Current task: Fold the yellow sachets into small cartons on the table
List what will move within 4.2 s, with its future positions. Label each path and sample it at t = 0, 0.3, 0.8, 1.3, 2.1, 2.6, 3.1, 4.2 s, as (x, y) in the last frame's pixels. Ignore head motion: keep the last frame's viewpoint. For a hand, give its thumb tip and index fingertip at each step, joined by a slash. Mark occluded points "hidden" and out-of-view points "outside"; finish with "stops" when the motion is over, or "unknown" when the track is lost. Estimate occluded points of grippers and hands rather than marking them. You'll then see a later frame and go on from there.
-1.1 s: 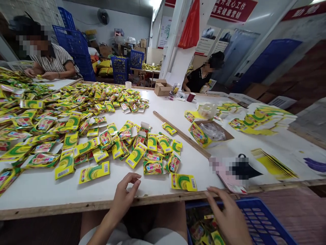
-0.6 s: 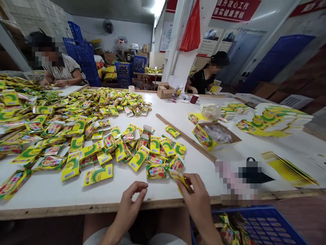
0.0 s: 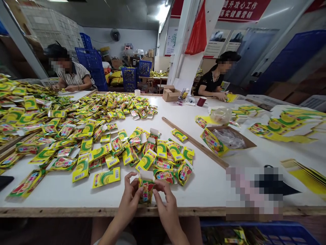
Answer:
small yellow printed carton: (106, 178) (106, 178) (106, 178) (106, 178) (106, 178) (106, 178) (109, 177) (142, 193)
left hand: (143, 185)/(138, 173) (142, 186)/(141, 175) (140, 183)/(141, 177) (140, 185)/(142, 180) (140, 186)/(144, 185) (141, 189)/(140, 174) (107, 185)/(106, 172) (137, 191)/(138, 180)
right hand: (156, 189)/(155, 182) (155, 186)/(154, 180) (151, 181)/(149, 176) (148, 185)/(145, 183) (149, 184)/(145, 186) (148, 190)/(149, 178) (214, 214)/(214, 214) (147, 185)/(144, 185)

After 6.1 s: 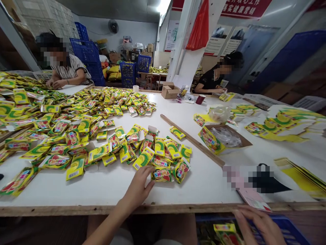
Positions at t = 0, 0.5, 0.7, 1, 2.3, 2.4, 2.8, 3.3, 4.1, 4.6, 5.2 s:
small yellow printed carton: (162, 175) (150, 183) (148, 189) (145, 189) (144, 190) (144, 190) (155, 191) hidden hidden hidden hidden
small yellow printed carton: (144, 159) (144, 159) (144, 159) (144, 159) (144, 159) (144, 159) (144, 159) (147, 155) (147, 190) stops
left hand: (153, 179)/(157, 169) (152, 191)/(149, 169) (148, 188)/(144, 172) (144, 185)/(142, 176) (144, 177)/(145, 177) (144, 178)/(145, 178) (142, 180)/(146, 175) (145, 162)/(147, 153) (145, 182)/(149, 180) stops
right hand: (227, 212)/(227, 211) (163, 189)/(163, 183) (157, 186)/(158, 179) (154, 186)/(152, 177) (148, 177)/(146, 177) (148, 177)/(146, 178) (163, 185)/(159, 185) unknown

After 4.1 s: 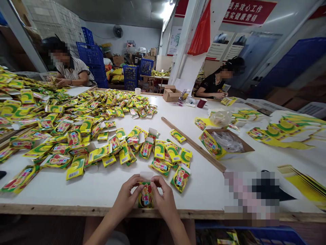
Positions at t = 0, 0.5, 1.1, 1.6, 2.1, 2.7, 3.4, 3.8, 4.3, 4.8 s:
small yellow printed carton: (146, 194) (147, 196) (147, 196) (187, 212) hidden hidden hidden hidden hidden hidden
small yellow printed carton: (124, 153) (124, 153) (124, 153) (124, 153) (124, 163) (144, 194) (142, 196) (143, 195) (154, 198) hidden
left hand: (144, 185)/(147, 184) (146, 186)/(148, 184) (146, 184)/(149, 184) (137, 168)/(139, 159) (122, 166)/(121, 164) (143, 190)/(146, 184) (142, 186)/(145, 183) (144, 182)/(146, 182) (140, 187)/(142, 177) (136, 161)/(129, 150)
right hand: (152, 183)/(150, 183) (150, 186)/(148, 184) (151, 183)/(149, 183) (194, 205)/(191, 201) unknown

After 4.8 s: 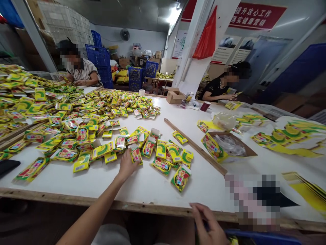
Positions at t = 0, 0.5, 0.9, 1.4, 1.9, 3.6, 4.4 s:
small yellow printed carton: (137, 157) (148, 187) (148, 190) (149, 190) (148, 189) hidden hidden
small yellow printed carton: (103, 150) (103, 150) (103, 150) (103, 150) (103, 150) (112, 147) (141, 188)
left hand: (138, 159)/(132, 148) (144, 188)/(147, 172) (147, 186)/(150, 181) (147, 184)/(151, 180) (149, 179)/(150, 177) (116, 155)/(114, 151) (140, 181)/(142, 176)
right hand: (194, 210)/(192, 206) (154, 184)/(154, 178) (154, 183)/(154, 179) (157, 182)/(153, 182) (155, 178)/(152, 178) (180, 200)/(180, 199) (149, 178)/(146, 177)

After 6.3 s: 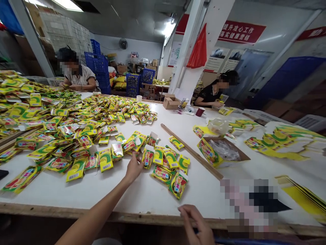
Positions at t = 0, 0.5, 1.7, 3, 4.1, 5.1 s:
small yellow printed carton: (148, 157) (142, 189) (138, 195) hidden hidden hidden
small yellow printed carton: (162, 174) (162, 174) (162, 174) (159, 176) (144, 198) (165, 205)
left hand: (144, 161)/(140, 154) (138, 194)/(137, 178) (137, 188)/(140, 186) (151, 177)/(154, 176) (143, 191)/(145, 188) (140, 191)/(142, 182)

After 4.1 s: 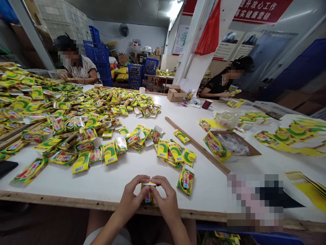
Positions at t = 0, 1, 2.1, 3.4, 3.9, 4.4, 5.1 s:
small yellow printed carton: (149, 194) (171, 201) hidden hidden hidden hidden hidden
small yellow printed carton: (186, 180) (186, 180) (156, 192) (150, 192) (155, 195) hidden hidden
small yellow printed carton: (121, 144) (121, 144) (121, 144) (121, 144) (121, 144) (123, 143) (150, 191)
left hand: (148, 185)/(150, 183) (145, 186)/(147, 177) (153, 188)/(155, 177) (150, 180)/(150, 181) (143, 181)/(146, 176) (127, 145)/(120, 136) (148, 188)/(148, 180)
right hand: (153, 185)/(150, 182) (179, 193)/(175, 192) (162, 188)/(164, 181) (155, 179)/(153, 180) (165, 189)/(162, 188) unknown

